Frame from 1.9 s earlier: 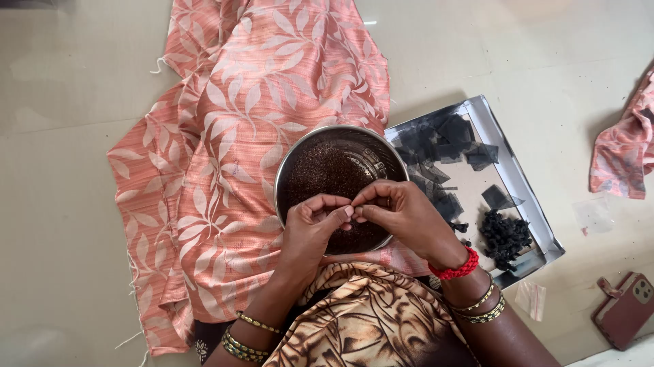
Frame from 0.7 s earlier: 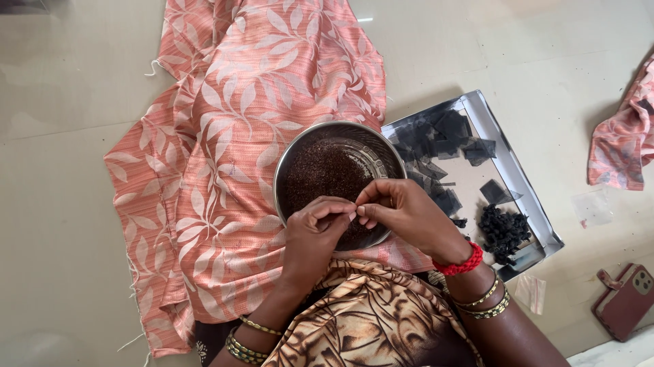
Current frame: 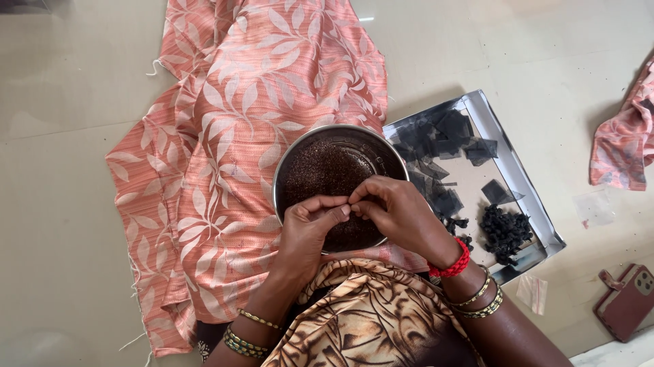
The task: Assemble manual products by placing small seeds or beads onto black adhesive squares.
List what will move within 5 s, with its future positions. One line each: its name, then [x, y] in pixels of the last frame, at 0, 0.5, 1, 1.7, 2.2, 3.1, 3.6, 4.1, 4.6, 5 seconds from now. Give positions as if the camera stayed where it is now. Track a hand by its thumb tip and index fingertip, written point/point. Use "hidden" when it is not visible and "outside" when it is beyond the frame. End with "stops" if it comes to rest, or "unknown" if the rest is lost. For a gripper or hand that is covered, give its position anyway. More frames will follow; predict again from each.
black mesh square: [349, 207] [350, 204] [348, 207] [344, 202] [345, 205] hidden hidden [444, 153] [342, 192] [340, 191]
left hand: [346, 210]/[349, 201] [344, 202]/[348, 192] [342, 211]/[343, 202] [333, 202]/[342, 203] [341, 214]/[338, 205] [335, 199]/[340, 192] [338, 199]/[345, 194] [343, 201]/[349, 194] [334, 199]/[337, 200] [330, 196]/[333, 188]
right hand: [358, 206]/[356, 202] [358, 203]/[354, 200] [355, 207]/[354, 201] [353, 202]/[354, 198] [353, 207]/[348, 205] [451, 167]/[454, 159] [442, 160]/[440, 151] [453, 142]/[452, 141] [351, 206]/[345, 181] [357, 189]/[356, 183]

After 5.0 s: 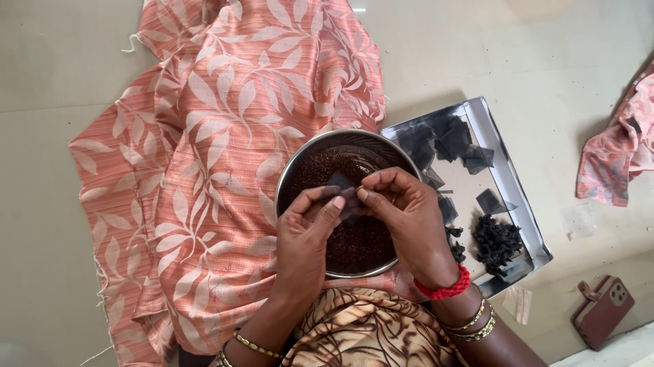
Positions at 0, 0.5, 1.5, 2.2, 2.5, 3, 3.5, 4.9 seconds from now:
black mesh square: [347, 195] [329, 199] [344, 217] [345, 218] [346, 217] [348, 213] [350, 205] [346, 210]
left hand: [337, 201]/[339, 191] [319, 197]/[325, 184] [337, 210]/[352, 198] [339, 211]/[353, 197] [338, 210]/[352, 197] [340, 209]/[353, 197] [337, 206]/[341, 207] [333, 207]/[344, 202]
right hand: [366, 193]/[364, 187] [353, 257]/[344, 235] [367, 208]/[352, 202] [366, 212]/[353, 201] [366, 214]/[353, 202] [358, 205]/[355, 199] [362, 201]/[359, 191] [359, 214]/[351, 200]

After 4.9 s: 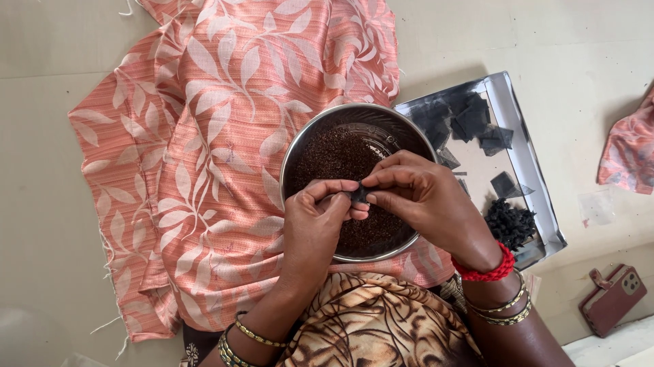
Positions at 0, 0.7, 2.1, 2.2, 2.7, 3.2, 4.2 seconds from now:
black mesh square: [359, 195] [368, 189] [373, 197] stops
left hand: [345, 191]/[356, 186] [357, 196]/[364, 182] [362, 196]/[368, 190] [363, 196]/[368, 191] [358, 196]/[364, 188] [363, 198]/[370, 193] [359, 193]/[369, 194]
right hand: [372, 200]/[364, 185] [379, 188]/[374, 182] [380, 199]/[372, 191] [379, 199]/[371, 192] [372, 205]/[366, 191] [379, 204]/[376, 198] [377, 200]/[378, 194]

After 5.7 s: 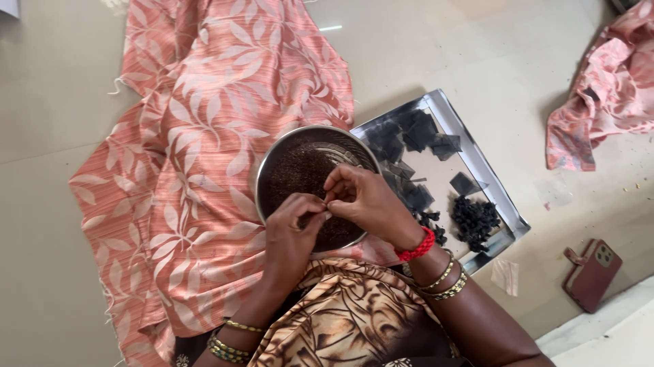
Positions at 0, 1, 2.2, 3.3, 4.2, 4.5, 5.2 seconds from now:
black mesh square: [326, 207] [386, 176] hidden hidden hidden hidden hidden
black mesh square: hidden hidden hidden [299, 197] [311, 213] [309, 212] [317, 213]
left hand: [327, 213]/[320, 209] [337, 214]/[335, 201] [355, 243]/[345, 238] [284, 197]/[292, 188] [305, 211]/[317, 203] [304, 210]/[317, 202] [301, 207]/[311, 195]
right hand: [330, 206]/[329, 194] [388, 182]/[386, 174] [425, 135]/[425, 132] [335, 236]/[322, 219] [322, 206]/[315, 199] [321, 203]/[312, 198] [336, 241]/[329, 235]

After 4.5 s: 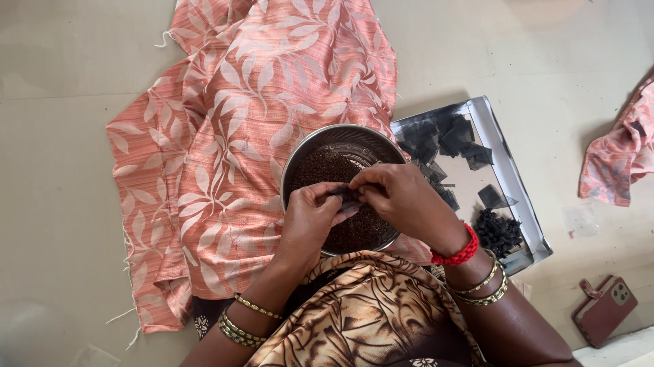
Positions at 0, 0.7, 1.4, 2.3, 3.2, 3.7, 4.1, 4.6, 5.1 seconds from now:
black mesh square: [347, 198] [353, 200] [356, 199] [361, 201] [359, 199] [360, 200] [360, 199] [359, 201] [359, 194]
right hand: [363, 191]/[354, 185] [369, 231]/[362, 224] [367, 189]/[362, 186] [373, 190]/[365, 187] [370, 190]/[363, 188] [370, 189]/[363, 187] [367, 191]/[361, 190] [365, 193]/[355, 192] [364, 200]/[362, 191]

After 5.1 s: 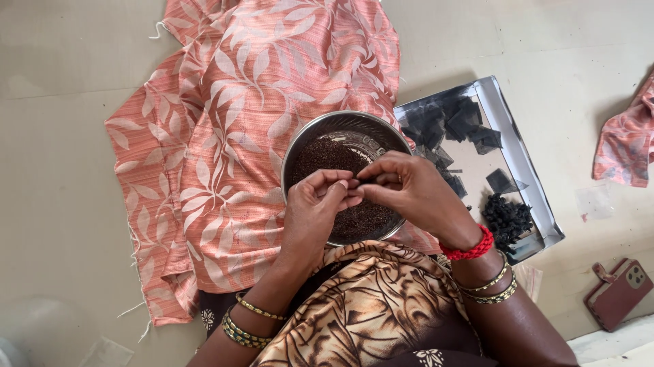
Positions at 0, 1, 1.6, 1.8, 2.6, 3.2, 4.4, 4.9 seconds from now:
black mesh square: [357, 185] [367, 190] [368, 188] [367, 189] stops
left hand: [343, 179]/[352, 175] [355, 187]/[359, 182] [364, 195]/[364, 188] [364, 197]/[362, 192] [357, 195]/[359, 190] [354, 186]/[364, 187] [355, 193]/[361, 190] [353, 185]/[362, 178]
right hand: [361, 191]/[360, 182] [364, 212]/[357, 184] [374, 185]/[368, 184] [372, 188]/[364, 187] [371, 199]/[371, 193] [375, 186]/[375, 179] [369, 193]/[368, 190] [371, 187]/[370, 186]

